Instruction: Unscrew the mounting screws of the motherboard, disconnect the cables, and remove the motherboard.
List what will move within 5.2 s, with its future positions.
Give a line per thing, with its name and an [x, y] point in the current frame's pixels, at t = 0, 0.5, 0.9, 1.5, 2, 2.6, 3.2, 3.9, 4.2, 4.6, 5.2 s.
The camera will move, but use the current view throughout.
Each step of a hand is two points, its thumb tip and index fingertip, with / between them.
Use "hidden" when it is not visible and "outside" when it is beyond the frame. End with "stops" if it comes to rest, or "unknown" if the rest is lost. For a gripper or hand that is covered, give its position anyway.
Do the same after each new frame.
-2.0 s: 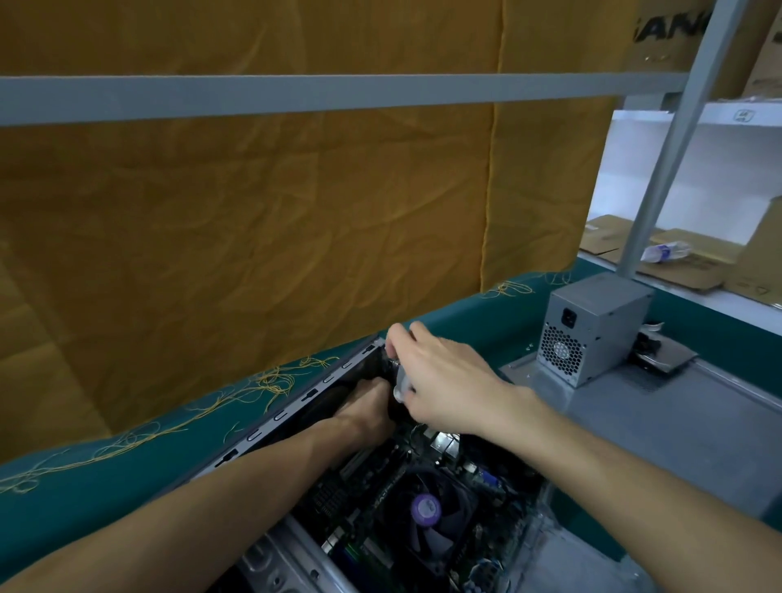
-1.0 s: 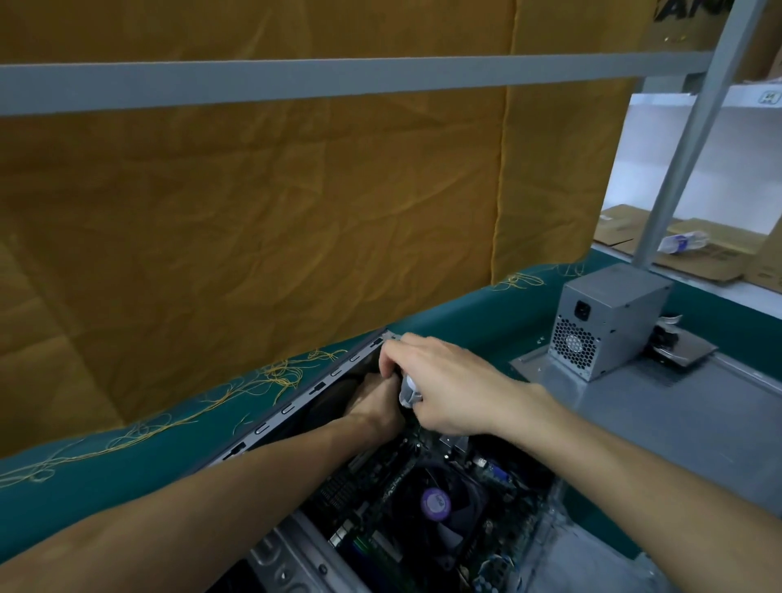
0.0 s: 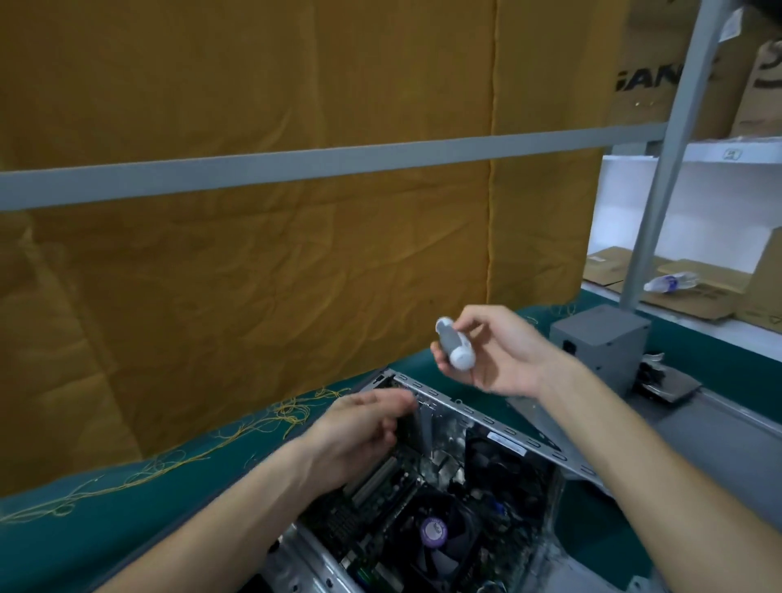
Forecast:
white and grey screwdriver: [453, 344] [442, 313] [457, 308] [556, 393] [545, 376] [482, 420] [410, 352] [391, 404] [364, 409] [354, 414] [356, 411]
open desktop computer case: [403, 544] [403, 544] [403, 544] [421, 538] [415, 539] [393, 564] [379, 554] stops
left hand: [413, 403]/[416, 402] [413, 340]/[423, 339] [414, 348]/[417, 356] [450, 389]/[450, 396] [445, 392]/[447, 384] [326, 409]/[366, 363] [351, 428]/[352, 438] [338, 488]/[376, 471] [337, 488]/[370, 459] [332, 496]/[369, 461] [331, 491]/[370, 460]
right hand: [446, 335]/[437, 334] [407, 339]/[411, 340] [432, 329]/[436, 334] [553, 407]/[567, 420] [527, 385]/[543, 404] [476, 438]/[507, 432] [382, 376]/[416, 384] [388, 390]/[403, 374] [349, 397]/[359, 377] [341, 405]/[351, 385] [341, 404]/[350, 385]

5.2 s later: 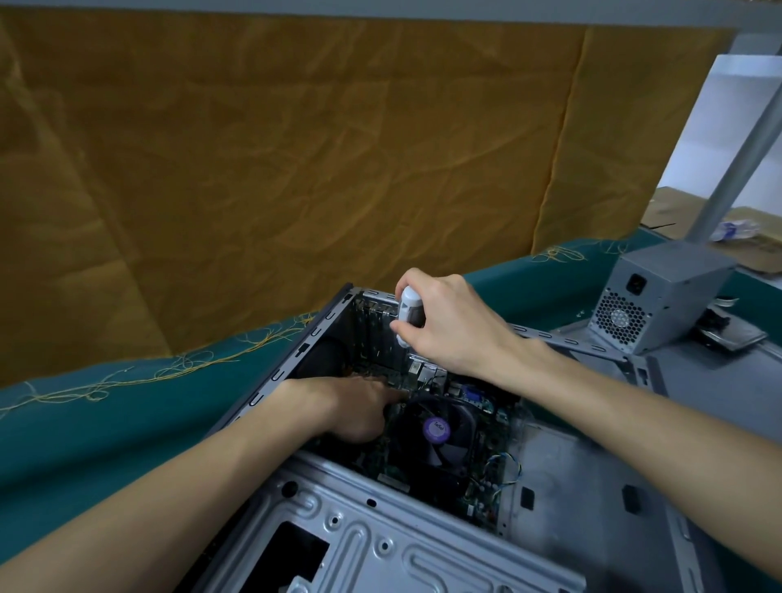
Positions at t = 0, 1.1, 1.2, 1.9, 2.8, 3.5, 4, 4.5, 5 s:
white and grey screwdriver: [407, 328] [406, 327] [408, 327] [400, 325] [404, 338] [404, 325] [408, 333] [402, 333] [399, 311]
left hand: [373, 406]/[410, 379] [369, 406]/[412, 381] [369, 406]/[414, 381] [379, 404]/[409, 387] [391, 377]/[385, 390] [393, 379]/[394, 366] [393, 374]/[393, 373] [398, 375]/[400, 348] [399, 367]/[402, 344]
right hand: [390, 319]/[402, 300] [387, 318]/[407, 301] [384, 316]/[412, 303] [381, 320]/[404, 309] [389, 308]/[399, 289] [389, 313]/[402, 285] [386, 298]/[399, 285] [405, 319]/[394, 309] [379, 309]/[389, 289]

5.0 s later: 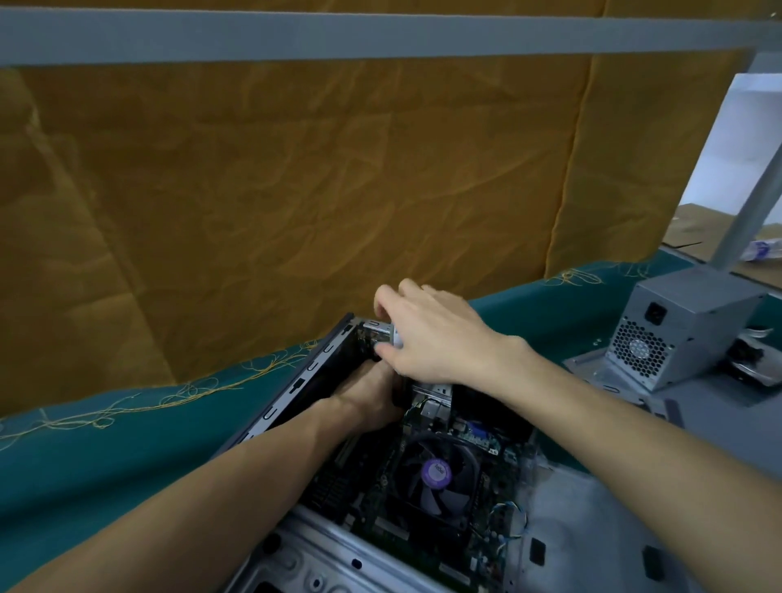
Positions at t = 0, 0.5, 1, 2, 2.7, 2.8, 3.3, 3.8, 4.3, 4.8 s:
white and grey screwdriver: [398, 345] [400, 371] [403, 358] [403, 359] [405, 356] [402, 364] [404, 359] [406, 354] [480, 259] [531, 294]
left hand: [402, 400]/[406, 374] [400, 400]/[407, 377] [397, 404]/[402, 390] [396, 403]/[398, 394] [397, 405]/[402, 392] [397, 401]/[401, 395] [397, 402]/[398, 394] [396, 405]/[394, 400] [423, 357]/[419, 366] [481, 320]/[490, 326]
right hand: [378, 343]/[388, 321] [365, 334]/[393, 316] [402, 357]/[380, 333] [398, 351]/[392, 327] [395, 347]/[401, 325] [403, 368]/[390, 334] [380, 345]/[403, 317] [405, 355]/[399, 336] [488, 277]/[481, 276] [478, 308]/[480, 311]

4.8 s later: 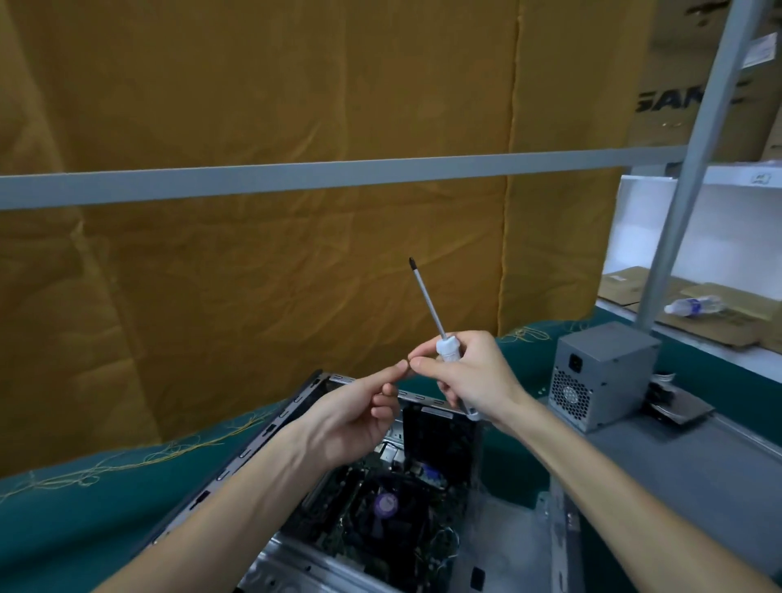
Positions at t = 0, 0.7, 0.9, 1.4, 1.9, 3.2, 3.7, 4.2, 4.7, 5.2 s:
white and grey screwdriver: [448, 347] [548, 399] [557, 413] [519, 370] [472, 413] [457, 417] [440, 412] [438, 416] [435, 417] [433, 426]
open desktop computer case: [373, 532] [377, 516] [378, 513] [375, 526] [358, 551] [351, 525] stops
left hand: [411, 368]/[418, 373] [440, 386]/[439, 412] [442, 384]/[442, 411] [425, 392]/[427, 381] [332, 419]/[346, 374] [431, 453]/[440, 456] [411, 446]/[435, 451] [412, 453]/[436, 455] [413, 457]/[435, 455] [410, 469]/[418, 456]
right hand: [411, 359]/[412, 362] [548, 409]/[552, 420] [560, 428]/[561, 436] [490, 372]/[516, 394] [449, 419]/[473, 407] [443, 406]/[459, 393] [428, 401]/[439, 387] [424, 407]/[437, 392] [415, 401]/[444, 389] [414, 402]/[431, 381]

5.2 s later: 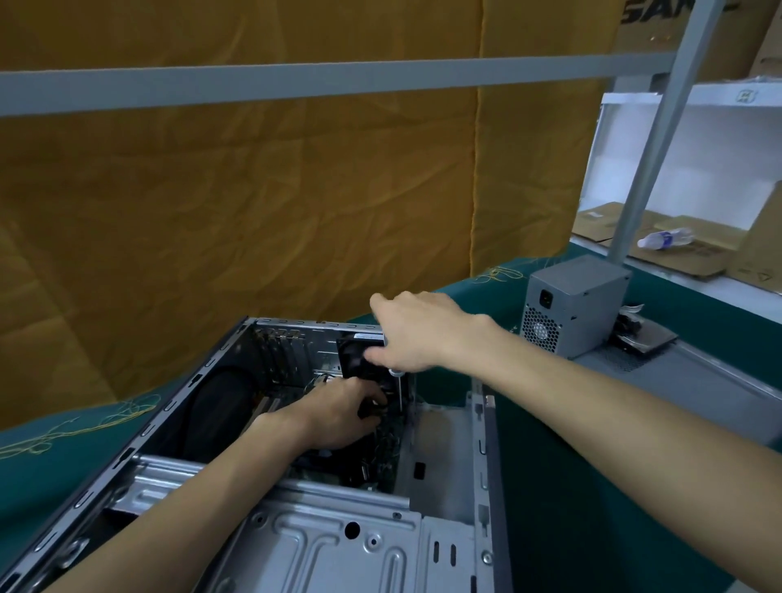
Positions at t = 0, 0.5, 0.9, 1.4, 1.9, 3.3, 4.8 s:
white and grey screwdriver: [396, 369] [401, 366] [407, 365] [410, 366] [408, 371] [400, 358] [418, 316]
left hand: [376, 413]/[385, 399] [380, 411]/[389, 392] [390, 408]/[396, 411] [398, 411]/[396, 412] [401, 412]/[396, 408] [404, 406]/[388, 391] [398, 405]/[396, 405]
right hand: [375, 347]/[393, 324] [403, 356]/[396, 337] [412, 367]/[389, 342] [390, 371]/[412, 336] [382, 348]/[421, 332] [394, 377]/[405, 353] [404, 294]/[425, 291]

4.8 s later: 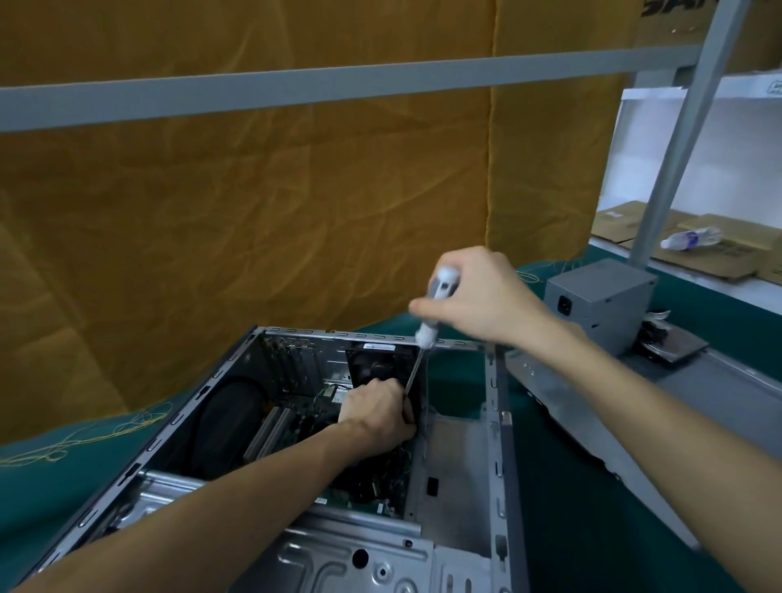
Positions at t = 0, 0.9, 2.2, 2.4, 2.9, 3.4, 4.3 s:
white and grey screwdriver: [429, 328] [406, 304] [421, 286] [424, 288] [429, 332] [513, 313] [573, 382]
left hand: [410, 418]/[407, 418] [418, 417]/[410, 409] [414, 418]/[412, 414] [407, 415]/[408, 413] [389, 341]/[400, 343] [453, 329]/[459, 342] [434, 373]/[444, 330]
right hand: [413, 305]/[436, 302] [415, 299]/[433, 302] [439, 284]/[436, 287] [433, 293]/[421, 287] [402, 338]/[397, 342] [478, 316]/[479, 327] [576, 392]/[571, 378]

